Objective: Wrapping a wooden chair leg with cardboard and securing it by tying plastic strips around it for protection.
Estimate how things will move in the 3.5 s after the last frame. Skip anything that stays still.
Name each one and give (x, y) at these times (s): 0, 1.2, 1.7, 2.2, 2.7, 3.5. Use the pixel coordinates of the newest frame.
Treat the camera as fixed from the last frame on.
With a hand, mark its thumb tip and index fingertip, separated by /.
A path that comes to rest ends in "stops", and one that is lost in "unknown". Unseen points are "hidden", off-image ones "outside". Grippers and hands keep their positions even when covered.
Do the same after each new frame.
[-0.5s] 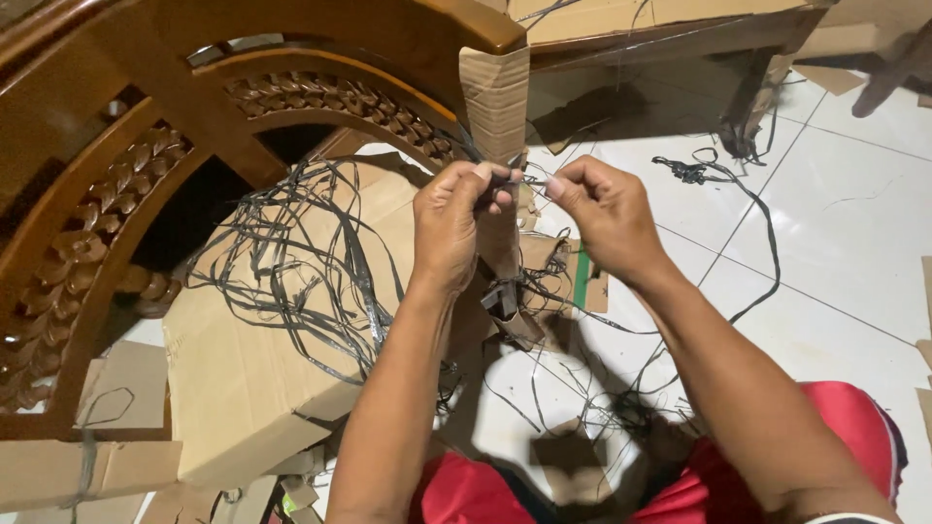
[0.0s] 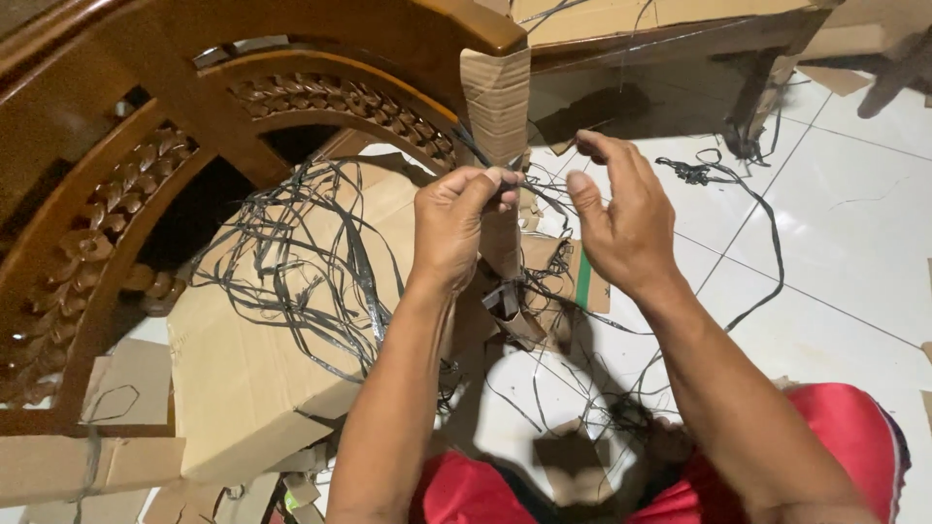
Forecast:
black plastic tie strip: (513, 179) (502, 180) (492, 192) (487, 178) (492, 174) (514, 168)
left hand: (499, 172)/(508, 174) (494, 174)/(504, 185) (481, 217)/(451, 147) (494, 247)/(445, 164) (500, 241)/(444, 166) (475, 194)/(447, 169)
right hand: (571, 173)/(572, 144) (508, 187)/(516, 200) (505, 181)/(486, 167) (491, 197)/(477, 182) (509, 183)/(500, 185) (538, 157)/(529, 163)

